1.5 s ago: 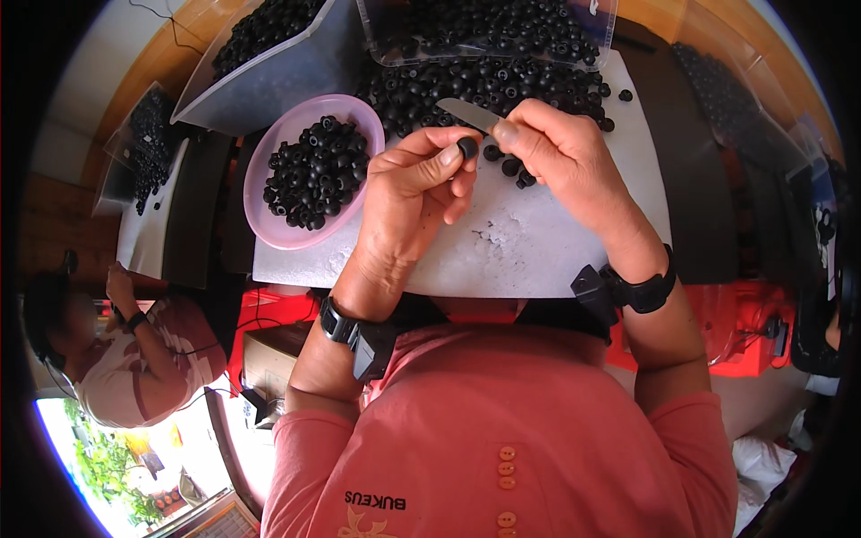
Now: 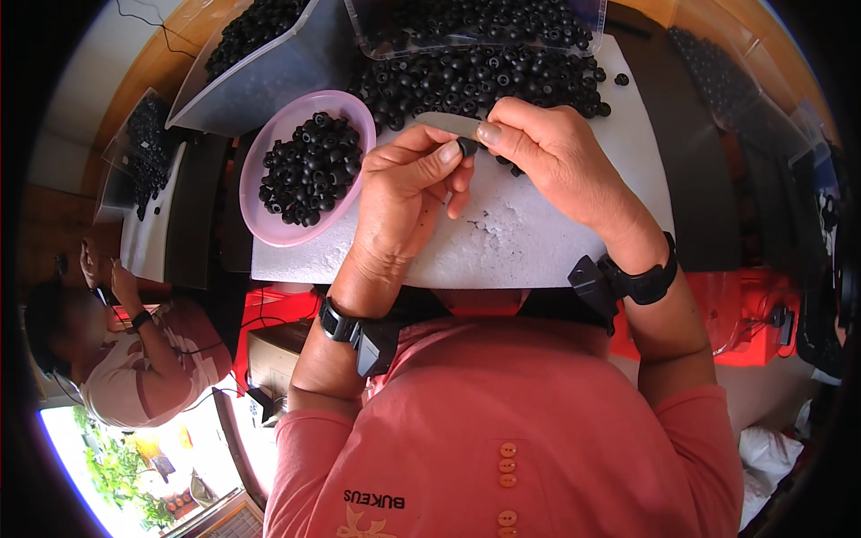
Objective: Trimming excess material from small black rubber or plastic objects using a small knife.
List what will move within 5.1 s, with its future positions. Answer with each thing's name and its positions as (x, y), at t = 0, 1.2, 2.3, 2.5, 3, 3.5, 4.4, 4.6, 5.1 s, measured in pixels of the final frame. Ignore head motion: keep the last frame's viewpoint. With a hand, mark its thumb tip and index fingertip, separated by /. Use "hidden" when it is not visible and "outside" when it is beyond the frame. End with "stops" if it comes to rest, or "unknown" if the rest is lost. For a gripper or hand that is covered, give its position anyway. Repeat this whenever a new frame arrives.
small knife with white handle: (474, 129) (492, 101) (547, 55) (561, 51) (541, 50) (518, 66) (497, 91) (501, 94) (489, 96)
small black rubber cap: hidden hidden hidden hidden (464, 122) (448, 137) (463, 154) (466, 150) (485, 127)
left hand: (452, 139)/(467, 137) (456, 139)/(468, 125) (332, 152)/(335, 125) (406, 156)/(409, 136) (456, 127)/(466, 115) (448, 145)/(459, 126) (459, 161)/(462, 145) (463, 157)/(466, 137) (473, 126)/(490, 118)
right hand: (487, 130)/(501, 145) (500, 107)/(506, 125) (558, 50)/(539, 85) (568, 49)/(544, 84) (553, 48)/(539, 89) (525, 67)/(518, 101) (503, 89)/(506, 122) (502, 94)/(508, 124) (500, 145)/(500, 112)

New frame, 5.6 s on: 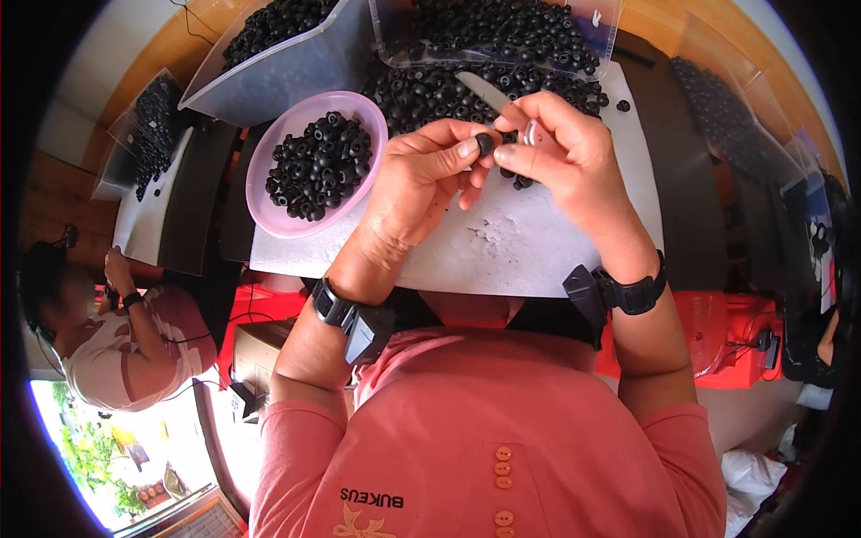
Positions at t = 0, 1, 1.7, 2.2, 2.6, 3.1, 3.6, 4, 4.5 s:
small knife with white handle: (509, 109) (496, 135) (454, 199) (499, 121) (494, 132) (491, 134) (492, 137) (491, 138) (484, 147)
small black rubber cap: (483, 144) (483, 151) (469, 141) (476, 145) (481, 148) (483, 153) (482, 155) (483, 156) (479, 164)
left hand: (473, 136)/(492, 136) (472, 146)/(480, 146) (458, 133)/(474, 133) (465, 139)/(482, 132) (467, 142)/(478, 140) (469, 145)/(480, 144) (467, 149)/(478, 147) (468, 146)/(486, 150) (465, 151)/(483, 160)
right hand: (504, 144)/(516, 136) (504, 134)/(510, 158) (466, 200)/(477, 202) (502, 125)/(507, 150) (501, 128)/(505, 156) (500, 132)/(504, 161) (499, 135)/(503, 161) (499, 138)/(504, 160) (494, 150)/(498, 161)

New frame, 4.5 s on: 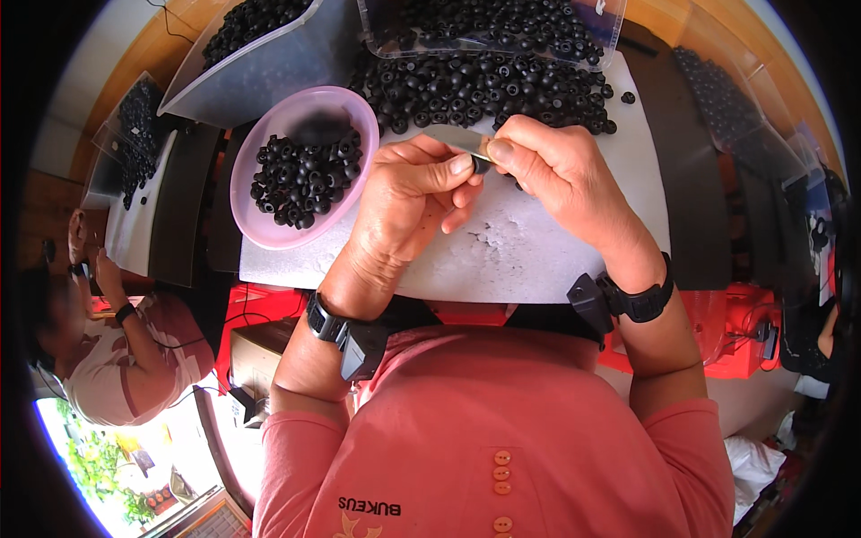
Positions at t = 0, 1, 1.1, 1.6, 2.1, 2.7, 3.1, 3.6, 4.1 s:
small knife with white handle: (484, 145) (562, 78) (565, 78) (563, 73) (566, 80) (558, 78) (559, 81) (548, 80) (541, 84)
small black rubber cap: (479, 163) (401, 138) hidden hidden hidden hidden hidden hidden hidden
small black rubber cap: (494, 150) (494, 150) (494, 150) (493, 142) (482, 152) (471, 144) (473, 165) (468, 158) (481, 142)
left hand: (464, 150)/(483, 158) (395, 153)/(401, 127) (334, 154)/(336, 124) (486, 147)/(492, 132) (465, 154)/(482, 135) (476, 150)/(481, 137) (427, 184)/(456, 170) (459, 166)/(461, 152) (476, 145)/(476, 138)
right hand: (496, 149)/(500, 160) (554, 84)/(550, 107) (557, 84)/(553, 114) (553, 78)/(553, 108) (555, 86)/(549, 115) (548, 89)/(547, 114) (550, 95)/(549, 119) (540, 96)/(539, 117) (531, 104)/(539, 126)

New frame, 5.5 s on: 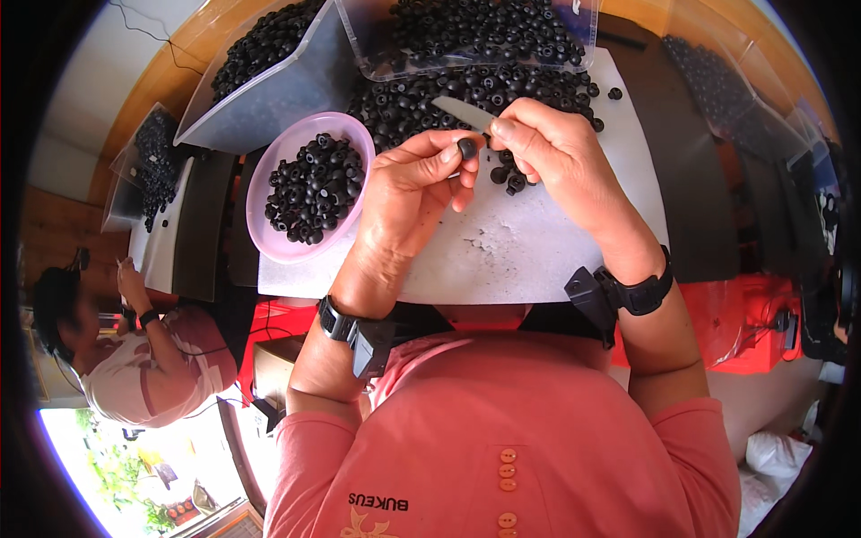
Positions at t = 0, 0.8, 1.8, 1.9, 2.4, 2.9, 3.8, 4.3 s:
small knife with white handle: (490, 124) (482, 139) (478, 141) (477, 141) (477, 142) (478, 147) (517, 93) (464, 123)
small black rubber cap: (467, 148) (470, 154) (467, 158) (468, 159) (467, 159) (468, 162) (456, 145) (446, 138)
left hand: (453, 143)/(474, 138) (455, 148)/(470, 149) (451, 152)/(469, 155) (452, 152)/(473, 154) (451, 151)/(471, 155) (453, 153)/(470, 159) (441, 141)/(464, 138) (430, 138)/(456, 135)
right hand: (495, 126)/(504, 145) (486, 138)/(501, 156) (484, 143)/(494, 158) (484, 144)/(496, 159) (484, 143)/(496, 159) (484, 145)/(496, 163) (519, 103)/(516, 119) (488, 136)/(474, 112)

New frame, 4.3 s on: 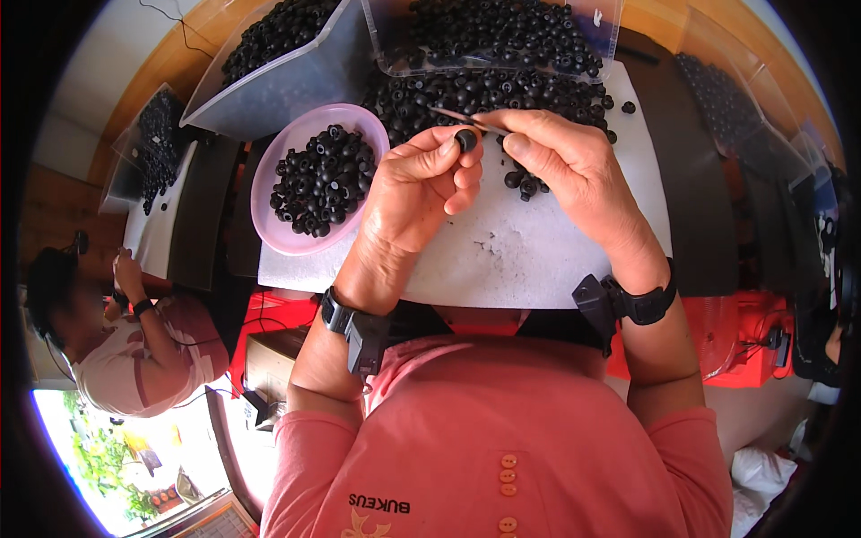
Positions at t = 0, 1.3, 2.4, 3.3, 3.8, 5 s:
small knife with white handle: (484, 126) (480, 160) (555, 81) (550, 78) (536, 90) (507, 114)
small black rubber cap: (465, 140) (474, 147) (435, 156) hidden hidden hidden
small black rubber cap: (513, 179) (513, 179) (513, 179) (503, 178) hidden (474, 166)
left hand: (448, 138)/(474, 138) (454, 155)/(480, 145) (420, 160)/(429, 145) (495, 188)/(510, 169) (468, 193)/(464, 177) (468, 173)/(468, 159)
right hand: (508, 141)/(495, 116) (490, 171)/(508, 151) (558, 86)/(550, 92) (563, 83)/(548, 89) (548, 100)/(539, 108) (516, 118)/(515, 133)

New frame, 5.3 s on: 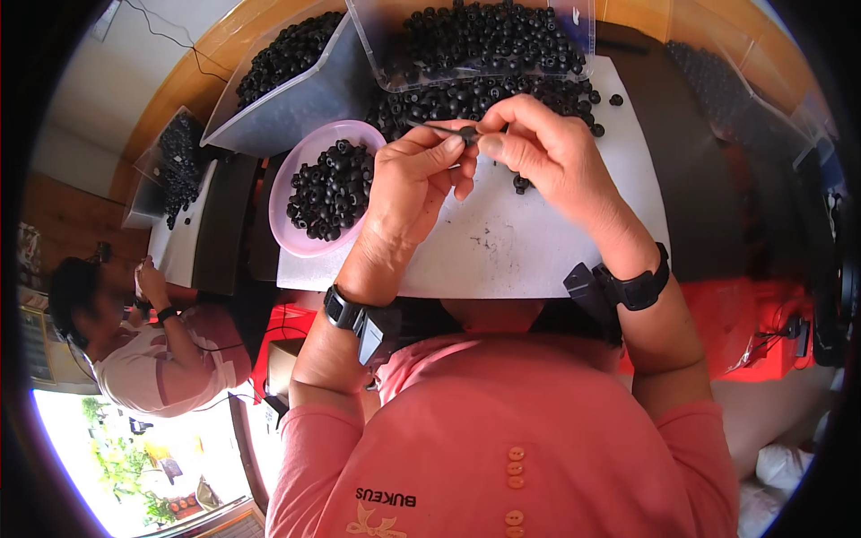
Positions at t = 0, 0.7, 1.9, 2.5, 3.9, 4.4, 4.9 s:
small knife with white handle: (471, 136) (475, 147) (466, 160) (468, 156) (564, 71) (538, 78) (495, 116)
small black rubber cap: (468, 134) (460, 135) hidden (450, 144) hidden hidden hidden
small black rubber cap: (521, 183) (521, 183) (521, 183) (521, 183) (521, 183) (513, 174) (482, 148)
left hand: (455, 135)/(473, 129) (449, 140)/(471, 126) (459, 163)/(475, 159) (449, 153)/(471, 137) (448, 189)/(445, 172) (502, 183)/(503, 170) (470, 149)/(488, 138)
right hand: (486, 144)/(496, 135) (486, 155)/(496, 138) (479, 166)/(477, 146) (482, 163)/(488, 138) (574, 62)/(546, 81) (553, 73)/(521, 93) (491, 160)/(482, 137)

